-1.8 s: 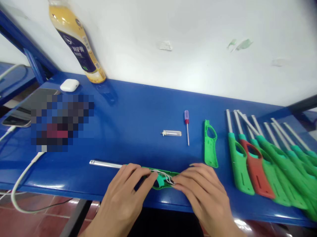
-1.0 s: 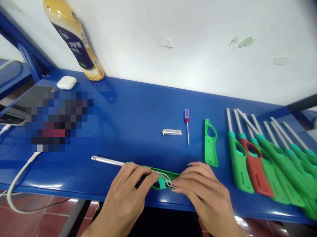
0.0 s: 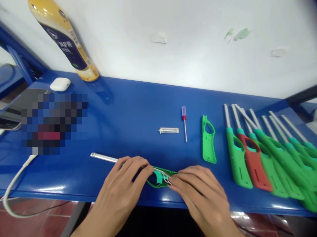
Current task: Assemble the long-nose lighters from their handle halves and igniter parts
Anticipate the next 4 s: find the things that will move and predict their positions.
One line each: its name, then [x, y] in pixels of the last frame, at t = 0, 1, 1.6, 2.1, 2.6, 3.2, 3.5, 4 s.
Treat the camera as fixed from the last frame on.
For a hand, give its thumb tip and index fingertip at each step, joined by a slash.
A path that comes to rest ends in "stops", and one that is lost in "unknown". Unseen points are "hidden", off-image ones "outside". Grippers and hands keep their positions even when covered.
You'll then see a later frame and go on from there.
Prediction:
small clear fuel tank: [169, 130] [169, 130] [169, 130] [170, 138] [188, 176] [185, 172] [199, 167] [236, 152]
left hand: [141, 173]/[154, 169] [150, 186]/[158, 180] [154, 180]/[161, 172] [160, 173]/[170, 166] [160, 172]/[171, 171] [162, 172]/[170, 170] [160, 171]/[171, 166] [137, 170]/[147, 159]
right hand: [176, 183]/[170, 182] [176, 190]/[169, 184] [186, 144]/[177, 131] [191, 144]/[168, 132] [200, 185]/[188, 169] [193, 183]/[185, 173] [205, 173]/[197, 159] [241, 155]/[227, 152]

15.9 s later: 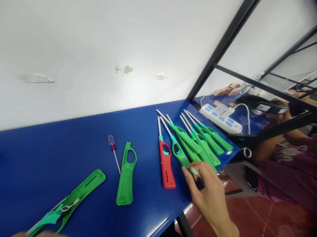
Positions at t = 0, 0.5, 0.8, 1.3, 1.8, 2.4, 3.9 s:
open green lighter body with metal nozzle: [57, 214] [57, 214] [55, 226] [65, 227] outside outside outside
small clear fuel tank: [195, 172] [182, 181] [155, 198] outside outside outside outside
assembled green long-nose lighter: hidden [158, 171] [149, 176] stops
right hand: [186, 171]/[190, 177] [172, 185]/[176, 185] unknown

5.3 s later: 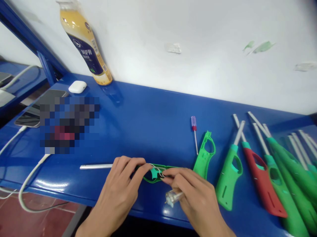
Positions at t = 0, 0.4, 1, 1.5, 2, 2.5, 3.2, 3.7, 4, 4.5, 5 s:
open green lighter body with metal nozzle: [153, 172] [153, 172] [154, 172] [156, 171] [156, 171] [156, 172] [157, 174] [157, 176] stops
small clear fuel tank: [174, 197] [177, 196] [177, 198] [176, 197] [178, 197] [176, 197] [181, 203] [183, 207] [179, 214] [182, 209] [179, 179]
left hand: [135, 170]/[151, 166] [138, 170]/[153, 166] [139, 168]/[152, 165] [139, 167]/[155, 166] [141, 168]/[154, 167] [141, 167]/[153, 168] [140, 167]/[155, 168] [144, 172]/[158, 172] [154, 184]/[158, 174] [154, 183]/[158, 174] [152, 186]/[155, 175]
right hand: [174, 180]/[173, 195] [176, 178]/[177, 196] [180, 179]/[177, 196] [180, 178]/[179, 196] [173, 178]/[179, 196] [173, 180]/[178, 197] [178, 182]/[179, 202] [176, 183]/[173, 197] [177, 191]/[171, 195] [177, 185]/[178, 200] [174, 176]/[178, 185]

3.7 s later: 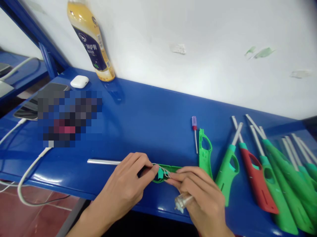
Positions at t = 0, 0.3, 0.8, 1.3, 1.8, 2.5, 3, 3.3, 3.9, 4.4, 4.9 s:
open green lighter body with metal nozzle: [158, 172] [158, 173] [158, 173] [157, 174] [155, 174] [154, 174] [155, 178] stops
small clear fuel tank: [183, 201] [180, 209] [181, 204] [179, 175] [186, 176] [163, 175] [161, 209] hidden hidden hidden [168, 206]
left hand: [146, 168]/[159, 168] [155, 180]/[159, 171] [155, 179]/[159, 170] [153, 181]/[156, 171] [152, 183]/[156, 172] [150, 183]/[160, 177] [148, 188]/[157, 177] [148, 188]/[156, 179] [147, 191]/[156, 181] [152, 186]/[157, 180] [149, 186]/[155, 181]
right hand: [176, 179]/[174, 192] [177, 187]/[171, 190] [177, 182]/[178, 196] [175, 172]/[178, 181] [169, 172]/[177, 183] [172, 169]/[170, 177] [170, 191]/[161, 188] [172, 193]/[166, 196] [180, 190]/[164, 185] [181, 189]/[166, 193] [171, 184]/[166, 190]

